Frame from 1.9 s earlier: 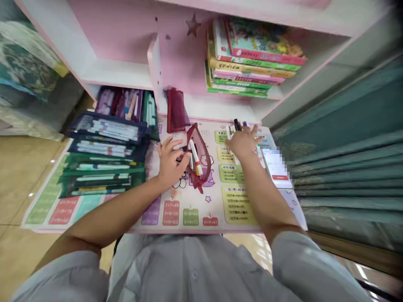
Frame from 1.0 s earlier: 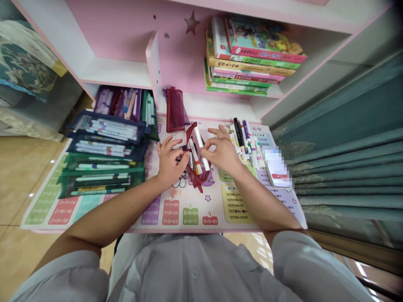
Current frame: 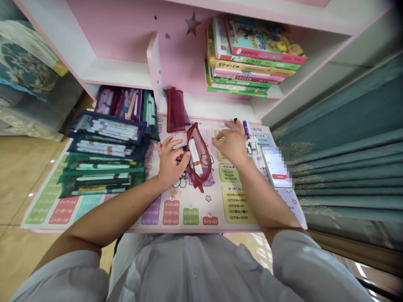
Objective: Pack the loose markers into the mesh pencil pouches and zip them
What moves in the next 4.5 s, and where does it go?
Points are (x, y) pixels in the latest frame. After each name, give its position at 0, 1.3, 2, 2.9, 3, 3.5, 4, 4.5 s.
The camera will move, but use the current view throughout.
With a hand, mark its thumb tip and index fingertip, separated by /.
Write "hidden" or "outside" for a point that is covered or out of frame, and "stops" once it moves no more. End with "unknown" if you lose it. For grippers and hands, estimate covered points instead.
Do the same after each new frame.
black marker: (236, 121) (220, 137) (195, 154) stops
white marker with yellow-green band: (208, 136) (208, 136) (208, 136) (208, 136) (208, 136) (211, 138) (203, 149) (199, 152)
right hand: (214, 141)/(216, 142) (221, 139)/(222, 143) (194, 156)/(200, 160) (210, 138)/(211, 141) (212, 138)/(213, 140) (209, 143)/(212, 147) (204, 154)/(208, 159) (202, 157)/(206, 162)

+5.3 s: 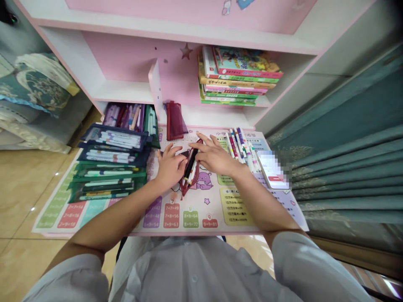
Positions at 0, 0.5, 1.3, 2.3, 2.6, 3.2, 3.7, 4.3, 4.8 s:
red mesh pencil pouch: (191, 167) (190, 166) (197, 158) (186, 155) (185, 155) stops
left hand: (184, 161)/(187, 163) (197, 173)/(189, 167) (183, 154)/(186, 159) (223, 153)/(217, 155) (221, 150)/(217, 155) (215, 148)/(215, 153) (215, 147)/(212, 153) (210, 148)/(210, 154) (209, 147)/(208, 154)
right hand: (201, 160)/(198, 165) (197, 163)/(196, 167) (211, 166)/(211, 154) (217, 156)/(216, 157) (217, 155)/(217, 156) (215, 153)/(217, 156) stops

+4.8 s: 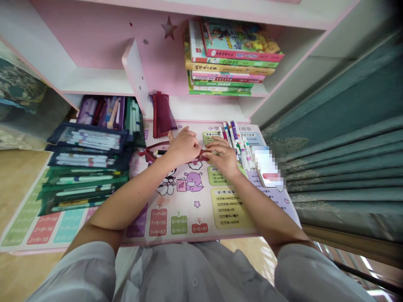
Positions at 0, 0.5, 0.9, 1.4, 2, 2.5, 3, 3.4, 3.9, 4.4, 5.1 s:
red mesh pencil pouch: (171, 152) (172, 153) (173, 153) (174, 154) (176, 154) stops
left hand: (197, 146)/(197, 154) (196, 147)/(194, 154) (193, 147)/(193, 154) (191, 147)/(190, 154) (187, 146)/(185, 155) (182, 146)/(181, 154) (178, 147)/(177, 154) (175, 146)/(174, 154) (171, 147)/(170, 154) (167, 146)/(169, 154) (164, 146)/(164, 154)

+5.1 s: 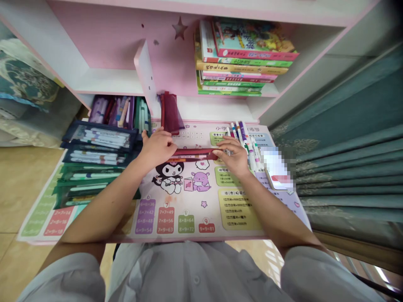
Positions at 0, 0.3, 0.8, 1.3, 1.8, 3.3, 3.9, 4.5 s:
left hand: (173, 145)/(173, 153) (170, 145)/(170, 152) (167, 146)/(167, 153) (163, 146)/(163, 154) (160, 147)/(160, 155) (152, 145)/(152, 153) (158, 145)/(157, 145) (167, 154)/(167, 155)

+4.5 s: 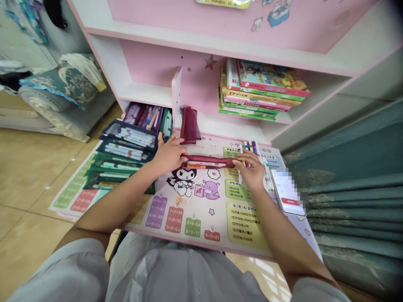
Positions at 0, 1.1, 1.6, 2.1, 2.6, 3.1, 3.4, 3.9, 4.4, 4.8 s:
red mesh pencil pouch: (207, 163) (129, 163) (127, 168) (131, 169) (123, 166) stops
red mesh pencil pouch: (189, 125) (189, 125) (189, 125) (189, 125) (189, 125) (189, 123) (206, 126) (218, 151) (217, 180) (205, 191)
left hand: (185, 158)/(185, 158) (100, 153)/(98, 155) (103, 152)/(101, 156) (115, 148)/(108, 143) (186, 145)/(184, 142) (189, 156)/(188, 152) (187, 156)/(188, 148) (190, 156)/(186, 143) (187, 181)/(187, 183) (191, 188)/(188, 180)
right hand: (234, 160)/(236, 161) (151, 154)/(158, 160) (146, 166)/(155, 158) (139, 190)/(144, 170) (187, 147)/(185, 140) (189, 139)/(188, 141) (213, 133)/(212, 135) (249, 151)/(250, 150) (219, 174)/(224, 164) (198, 188)/(198, 191)

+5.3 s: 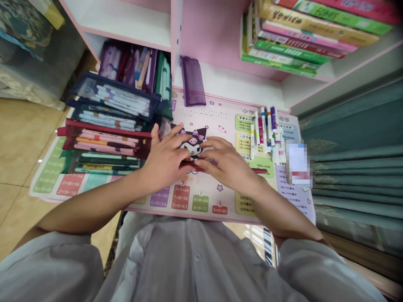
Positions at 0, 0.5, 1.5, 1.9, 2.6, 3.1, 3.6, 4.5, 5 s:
red mesh pencil pouch: (211, 169) (206, 168) (209, 170) (209, 170) (212, 169) (215, 168) (218, 168) (220, 165) (221, 163)
left hand: (194, 165)/(185, 164) (194, 163)/(186, 164) (198, 167)/(191, 168) (197, 169)/(188, 170) (195, 169)/(185, 169) (194, 168)/(185, 169) (192, 166)/(183, 167) (190, 161)/(178, 164) (186, 159)/(178, 163)
right hand: (197, 161)/(198, 164) (190, 164)/(195, 162) (196, 162)/(196, 163) (196, 163)/(198, 164) (201, 163)/(203, 165) (204, 163)/(205, 165) (206, 161)/(208, 164) (211, 158)/(214, 161) (215, 157)/(217, 159)

